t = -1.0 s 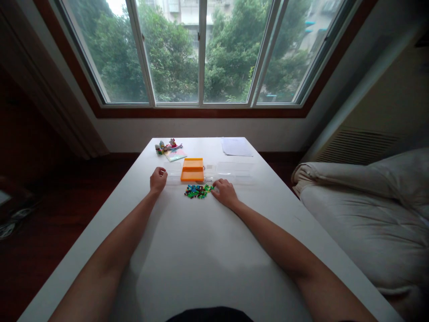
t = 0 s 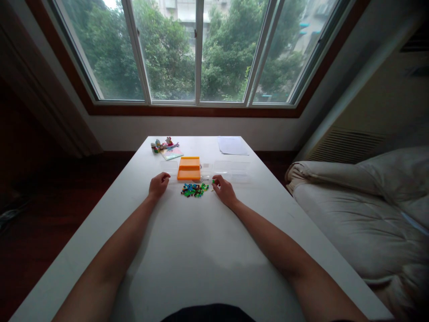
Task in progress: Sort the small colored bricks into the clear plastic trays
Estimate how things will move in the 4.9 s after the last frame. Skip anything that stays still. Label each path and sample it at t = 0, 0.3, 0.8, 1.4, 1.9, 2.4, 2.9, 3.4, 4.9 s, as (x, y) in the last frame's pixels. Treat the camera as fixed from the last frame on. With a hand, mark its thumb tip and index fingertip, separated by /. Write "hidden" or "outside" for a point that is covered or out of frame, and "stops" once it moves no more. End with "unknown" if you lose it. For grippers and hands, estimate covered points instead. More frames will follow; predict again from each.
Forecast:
small green brick: (214, 182) (228, 173) (237, 173) stops
small green brick: hidden hidden hidden hidden hidden hidden (210, 185) (211, 186) (238, 173)
left hand: (168, 179)/(170, 178) (169, 179)/(171, 178) (177, 184)/(180, 183) (180, 188)/(187, 184) (180, 187)/(180, 185) (180, 186)/(182, 184) (181, 188)/(182, 186) (177, 181)/(178, 180) (175, 186)/(175, 186)
right hand: (215, 185)/(213, 180) (227, 176)/(228, 172) (238, 171)/(237, 169) (220, 182)/(217, 182) (217, 185)/(214, 184) (211, 188)/(208, 185) (212, 188)/(210, 186) (212, 188)/(211, 189) (238, 171)/(239, 171)

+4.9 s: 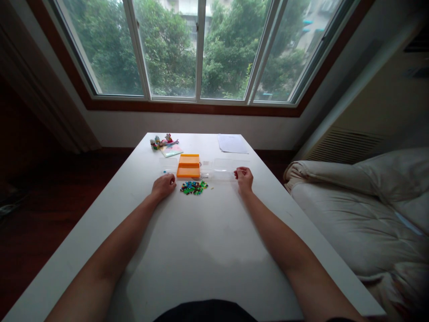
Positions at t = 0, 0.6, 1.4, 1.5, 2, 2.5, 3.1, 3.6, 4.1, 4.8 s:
small blue brick: hidden hidden hidden hidden hidden hidden (182, 185) (167, 174) (166, 172) (165, 171)
left hand: (174, 183)/(174, 183) (180, 183)/(181, 184) (182, 187)/(183, 187) (184, 188)/(183, 187) (182, 191)/(184, 190) (181, 187)/(184, 189) (182, 187)/(183, 187) (169, 173)/(168, 172) (168, 173)/(168, 168) (176, 179)/(178, 177)
right hand: (238, 169)/(239, 169) (224, 176)/(221, 175) (218, 182)/(213, 182) (217, 183)/(213, 182) (217, 183)/(213, 182) (218, 183)/(213, 182) (217, 183)/(213, 183) (218, 184)/(213, 183) (216, 185)/(211, 184) (211, 189)/(207, 189)

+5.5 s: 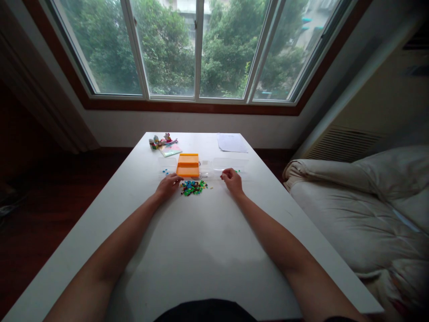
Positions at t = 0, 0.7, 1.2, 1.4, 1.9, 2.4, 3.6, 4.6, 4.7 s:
small green brick: (223, 173) (233, 170) (236, 172) (236, 172) (236, 172) (236, 172) hidden hidden hidden
small blue brick: hidden hidden (178, 181) (177, 181) (167, 173) stops
left hand: (179, 182)/(184, 181) (179, 182)/(183, 181) (177, 183)/(179, 183) (177, 182)/(178, 182) (166, 175)/(167, 173) (166, 175)/(167, 167) (170, 176)/(172, 171) (175, 180)/(178, 179) (175, 180)/(178, 179)
right hand: (223, 175)/(224, 173) (234, 172)/(232, 170) (222, 177)/(219, 176) (222, 178)/(218, 177) (222, 179)/(218, 178) (211, 186)/(207, 184) (214, 185)/(212, 185) (216, 181)/(214, 180) (213, 184)/(210, 183)

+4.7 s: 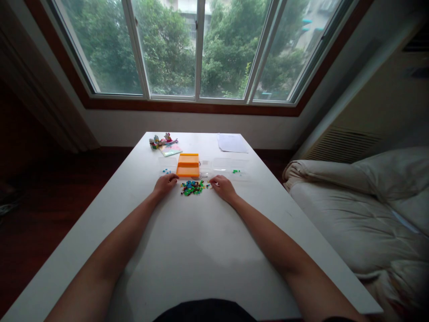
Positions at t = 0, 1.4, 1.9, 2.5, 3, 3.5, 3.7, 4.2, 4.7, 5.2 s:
small green brick: (210, 182) (216, 181) (222, 174) (240, 169) (236, 171) hidden hidden hidden hidden hidden
small blue brick: hidden hidden hidden hidden (183, 184) (180, 179) (175, 176) (169, 172) (169, 172) hidden
left hand: (176, 180)/(179, 179) (181, 185)/(184, 186) (180, 186)/(184, 186) (182, 186)/(184, 186) (182, 186)/(184, 187) (181, 181)/(182, 181) (176, 177)/(176, 175) (171, 174)/(168, 171) (167, 173)/(167, 168) (177, 178)/(179, 174)
right hand: (213, 184)/(210, 183) (217, 181)/(216, 181) (220, 177)/(221, 177) (241, 170)/(241, 168) (237, 172)/(235, 170) (229, 175)/(225, 173) (226, 177)/(222, 175) (225, 178)/(221, 177) (224, 178)/(220, 177) (217, 182)/(213, 181)

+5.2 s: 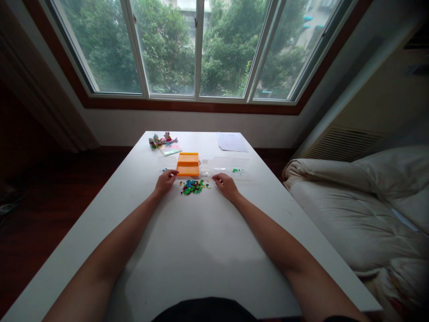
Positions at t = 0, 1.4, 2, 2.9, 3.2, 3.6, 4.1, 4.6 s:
small green brick: hidden (204, 187) (219, 174) (236, 170) hidden hidden hidden hidden
left hand: (176, 177)/(178, 173) (179, 179)/(182, 179) (180, 182)/(184, 181) (181, 184)/(184, 183) stops
right hand: (216, 181)/(212, 180) (205, 190)/(205, 191) (220, 175)/(219, 174) (239, 169)/(238, 168) (232, 171)/(230, 170) (229, 172)/(226, 171) (223, 175)/(220, 174) (207, 186)/(202, 181)

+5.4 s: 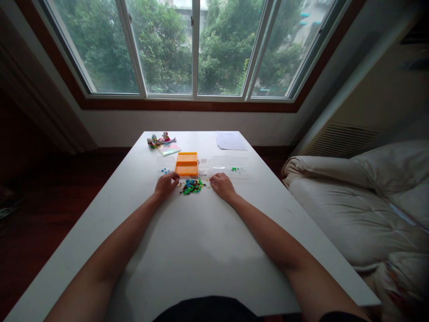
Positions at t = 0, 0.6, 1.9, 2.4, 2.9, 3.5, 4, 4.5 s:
small blue brick: (178, 180) (173, 176) (167, 170) hidden hidden hidden hidden hidden
small dark brick: (211, 181) (217, 175) (222, 168) stops
left hand: (178, 180)/(179, 179) (174, 177)/(174, 176) (166, 174)/(165, 165) (173, 176)/(176, 172) (178, 181)/(181, 180) (177, 182)/(179, 182) stops
right hand: (212, 183)/(210, 182) (217, 176)/(217, 176) (219, 175)/(217, 174) (208, 183)/(206, 182) (200, 180)/(199, 180) (184, 191)/(181, 189) (186, 185)/(184, 185) (185, 186)/(183, 185)

